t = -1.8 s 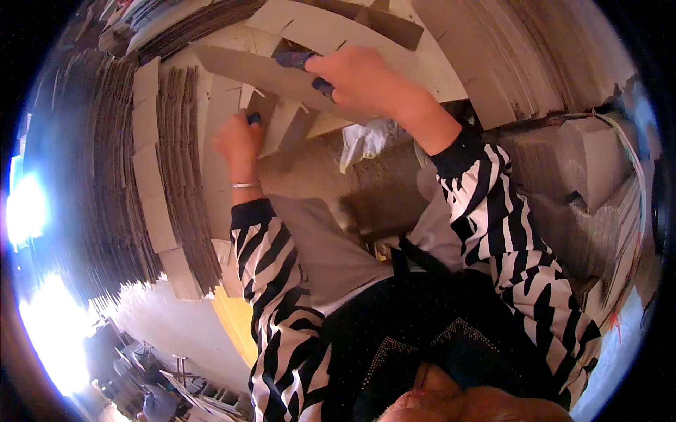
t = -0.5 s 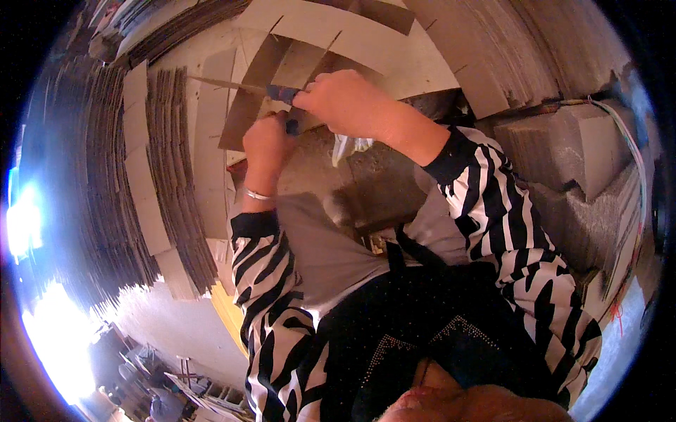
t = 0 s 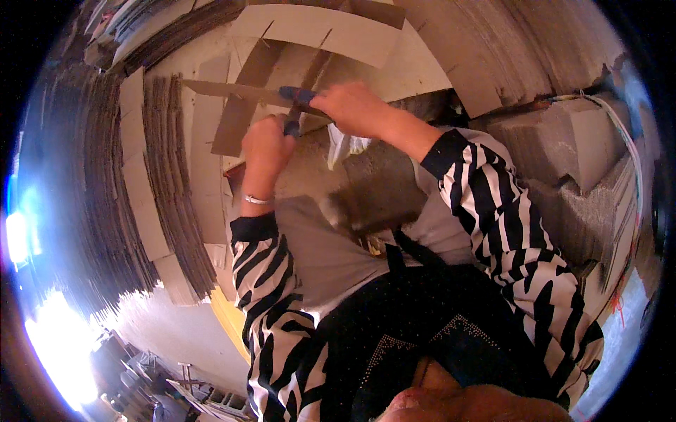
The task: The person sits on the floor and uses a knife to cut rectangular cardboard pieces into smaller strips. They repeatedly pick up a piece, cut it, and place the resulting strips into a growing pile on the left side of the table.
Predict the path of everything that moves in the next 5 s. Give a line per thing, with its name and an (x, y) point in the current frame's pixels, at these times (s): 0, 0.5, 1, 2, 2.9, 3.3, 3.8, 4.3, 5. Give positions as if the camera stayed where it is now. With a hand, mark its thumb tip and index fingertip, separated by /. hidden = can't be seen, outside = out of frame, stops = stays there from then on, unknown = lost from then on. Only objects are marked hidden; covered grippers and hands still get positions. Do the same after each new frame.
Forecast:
slotted cardboard divider grid: (285, 65) (292, 71) (315, 61) (294, 75) (284, 82) (320, 50) (117, 111) (126, 154) (114, 170)
short slotted cardboard strip: (264, 96) (277, 99) (298, 98) (282, 121) (265, 131) hidden hidden hidden hidden
short slotted cardboard strip: (315, 28) (315, 28) (329, 22) (300, 49) (287, 70) hidden hidden hidden hidden
short slotted cardboard strip: hidden hidden hidden hidden hidden (449, 44) (449, 44) (381, 20) (310, 29)
long slotted cardboard strip: (206, 148) (206, 148) (206, 148) (206, 148) (206, 148) (206, 148) (206, 148) (206, 148) (253, 150)
left hand: (281, 133)/(280, 123) (245, 126)/(240, 121) (253, 84)/(239, 68) (245, 106)/(237, 101) (234, 103)/(226, 93) (324, 114)/(311, 88) (150, 163)/(139, 139) (154, 208)/(143, 193) (267, 163)/(258, 152)
right hand: (334, 112)/(318, 106) (345, 115)/(329, 110) (373, 34)/(382, 19) (354, 73)/(344, 63) (348, 74)/(334, 64) (340, 79)/(328, 66) (483, 70)/(484, 52) (429, 47)/(423, 31) (382, 59)/(373, 43)

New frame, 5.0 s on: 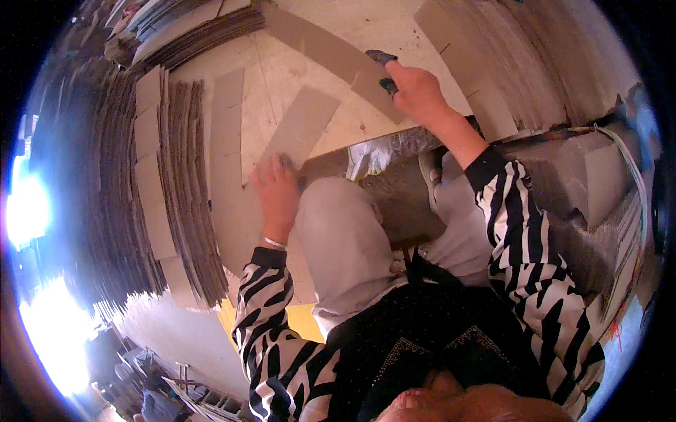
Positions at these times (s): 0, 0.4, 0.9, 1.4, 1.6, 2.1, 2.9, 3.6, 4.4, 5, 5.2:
short slotted cardboard strip: (336, 58) (290, 84) (298, 90) (297, 90) (299, 82) (312, 90) (278, 115) (309, 94) (381, 35) (375, 38) (375, 36)
long slotted cardboard strip: (280, 164) (310, 147) (309, 139) (300, 138) (302, 135) (315, 141) (296, 156) (320, 148) (351, 89) (341, 107) (351, 104)
long slotted cardboard strip: (226, 153) (226, 153) (226, 153) (226, 153) (226, 153) (226, 153) (252, 154) (272, 137) (322, 76) (304, 90) (302, 82)
short slotted cardboard strip: hidden hidden hidden hidden hidden hidden hidden (461, 63) (461, 63) (310, 97) (307, 94)
left hand: (290, 177)/(283, 166) (298, 142)/(305, 140) (296, 136)/(305, 132) (302, 137)/(309, 137) (301, 144)/(305, 144) (306, 126)/(308, 119) (255, 153)/(255, 145) (263, 118)/(271, 115) (285, 143)/(278, 129) (270, 136)/(268, 129) (265, 131)/(264, 127)
right hand: (398, 89)/(390, 74) (354, 112)/(340, 106) (360, 113)/(342, 105) (358, 114)/(346, 106) (355, 114)/(343, 105) (376, 114)/(363, 99) (338, 131)/(321, 125) (366, 110)/(355, 104) (489, 92)/(490, 72) (357, 109)/(351, 92) (366, 110)/(352, 92)

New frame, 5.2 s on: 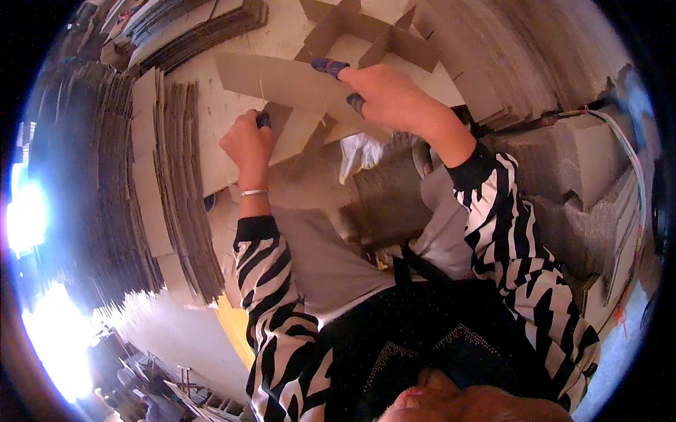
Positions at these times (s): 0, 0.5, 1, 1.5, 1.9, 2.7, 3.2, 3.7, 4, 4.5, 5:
short slotted cardboard strip: (368, 27) (368, 27) (375, 26) (374, 28) (356, 40) (366, 34) (368, 34) (362, 37) hidden hidden hidden
long slotted cardboard strip: (343, 95) (345, 84) (359, 85) (354, 81) (339, 97) (336, 113) (343, 104) (340, 108) hidden hidden hidden
long slotted cardboard strip: (294, 74) (290, 74) (294, 76) (310, 56) (301, 66) (293, 80) (296, 77) (291, 80) (324, 80) (126, 149) (133, 168)
short slotted cardboard strip: (299, 87) (297, 103) (303, 107) (314, 110) (295, 126) (295, 130) (298, 124) (295, 125) hidden hidden hidden
short slotted cardboard strip: hidden hidden (460, 55) (460, 55) (444, 54) (332, 59) (327, 55) (326, 70) hidden hidden hidden
left hand: (258, 125)/(257, 121) (258, 122)/(254, 117) (308, 144)/(309, 138) (272, 105)/(261, 94) (292, 94)/(286, 88) (269, 109)/(266, 104) (273, 104)/(270, 101) (268, 107)/(257, 101) (325, 127)/(320, 95) (157, 205)/(142, 181) (176, 180)/(165, 161)
right hand: (359, 101)/(345, 84) (343, 120)/(329, 107) (345, 137)/(333, 129) (456, 80)/(463, 62) (496, 71)/(495, 59) (375, 72)/(372, 54) (385, 86)/(367, 70) (379, 91)/(367, 73) (353, 79)/(340, 74) (373, 57)/(370, 52) (379, 73)/(377, 64)

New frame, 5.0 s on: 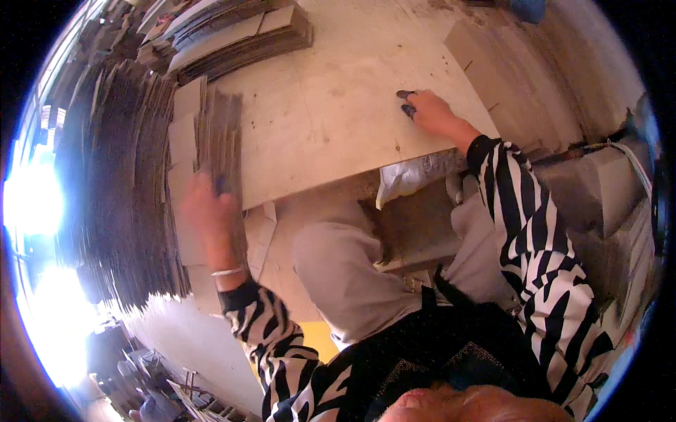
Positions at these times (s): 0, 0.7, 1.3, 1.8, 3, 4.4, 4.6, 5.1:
bundle of long cardboard strips: (238, 39) (246, 49) (241, 57) (250, 54) (246, 62) (342, 140) (347, 141) (354, 135)
left hand: (226, 188)/(217, 170) (285, 78)/(284, 74) (250, 61)/(254, 58) (303, 62)/(306, 63) (253, 67)/(252, 61) (295, 199)/(289, 166) (311, 185)/(305, 148) (327, 206)/(316, 159)
right hand: (413, 109)/(411, 101) (436, 137)/(431, 132) (439, 136)/(433, 130) (440, 136)/(432, 129) (442, 135)/(433, 126) (375, 157)/(377, 136) (373, 165)/(372, 149) (407, 127)/(401, 120)

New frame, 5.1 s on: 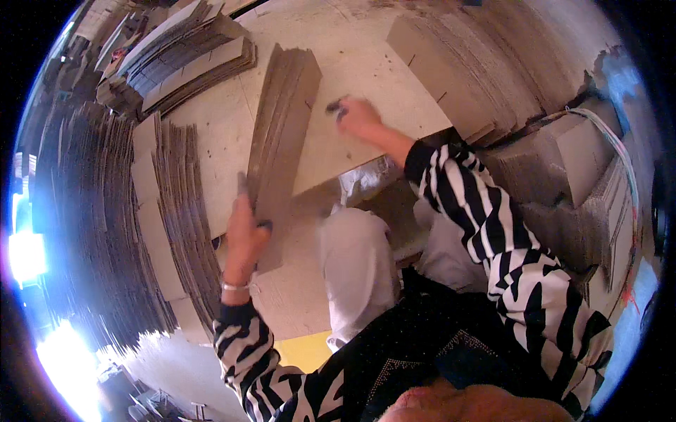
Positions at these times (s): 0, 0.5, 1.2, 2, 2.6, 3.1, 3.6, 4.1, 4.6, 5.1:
bundle of long cardboard strips: (278, 142) (271, 157) (251, 175) (199, 238) stops
short slotted cardboard strip: hidden hidden (427, 65) (427, 65) (314, 89) (294, 117) (258, 141) (274, 138) (227, 176) (261, 158)
long slotted cardboard strip: hidden hidden hidden hidden (201, 234) (219, 207) (277, 189) (277, 199) (264, 207) (286, 197)
long slotted cardboard strip: hidden hidden hidden hidden hidden hidden (200, 232) (194, 233) (221, 218) (252, 202)
left hand: (266, 223)/(243, 178) (249, 274)/(230, 228) (249, 262)/(232, 226) (248, 252)/(238, 240) (245, 203)/(230, 191) (228, 200)/(222, 195) (272, 175)/(279, 173) (206, 194)/(195, 196) (211, 202)/(211, 195) (242, 185)/(241, 178)
right hand: (342, 116)/(336, 110) (304, 61)/(302, 48) (316, 41)/(313, 34) (445, 111)/(445, 93) (377, 105)/(363, 89) (348, 131)/(336, 124) (321, 150)/(308, 143) (326, 147)/(318, 135) (297, 171)/(286, 168) (317, 152)/(308, 148)

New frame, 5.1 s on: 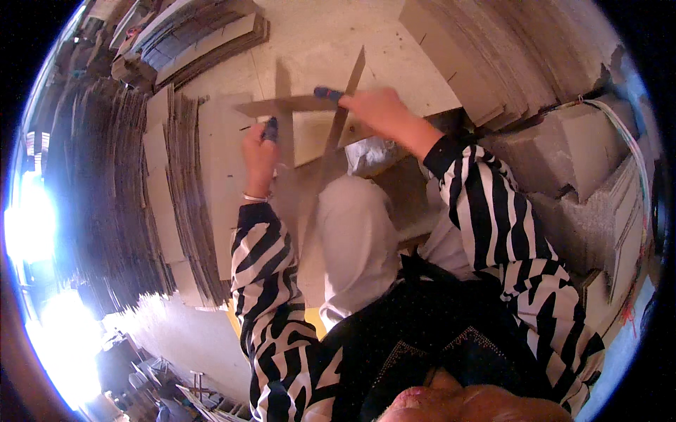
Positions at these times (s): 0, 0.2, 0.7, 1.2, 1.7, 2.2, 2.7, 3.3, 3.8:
short slotted cardboard strip: (306, 103) (328, 83) (320, 89) (320, 89) (343, 60) (362, 38) (362, 33) (370, 41) (390, 34)
long slotted cardboard strip: (331, 148) (325, 148) (304, 158) (304, 158) (337, 125) (357, 97) (352, 92) (352, 100) (375, 100)
long slotted cardboard strip: (283, 153) (290, 143) (282, 150) (282, 150) (294, 110) (297, 88) (306, 84) (292, 92) (319, 75)
short slotted cardboard strip: (444, 63) (444, 63) (444, 63) (371, 37) (352, 52) (301, 104) (315, 109) (303, 107) (316, 120)
left hand: (272, 135)/(272, 128) (240, 168)/(233, 155) (270, 203)/(264, 192) (264, 201)/(263, 186) (277, 136)/(274, 131) (272, 134)/(266, 130) (288, 122)/(283, 112) (314, 149)/(314, 140) (294, 102)/(285, 73)
right hand: (358, 113)/(349, 107) (365, 103)/(358, 94) (468, 92)/(470, 70) (416, 56)/(425, 41) (379, 61)/(379, 41) (360, 117)/(347, 106) (358, 122)/(349, 114) (365, 130)/(348, 122) (359, 144)/(348, 137)

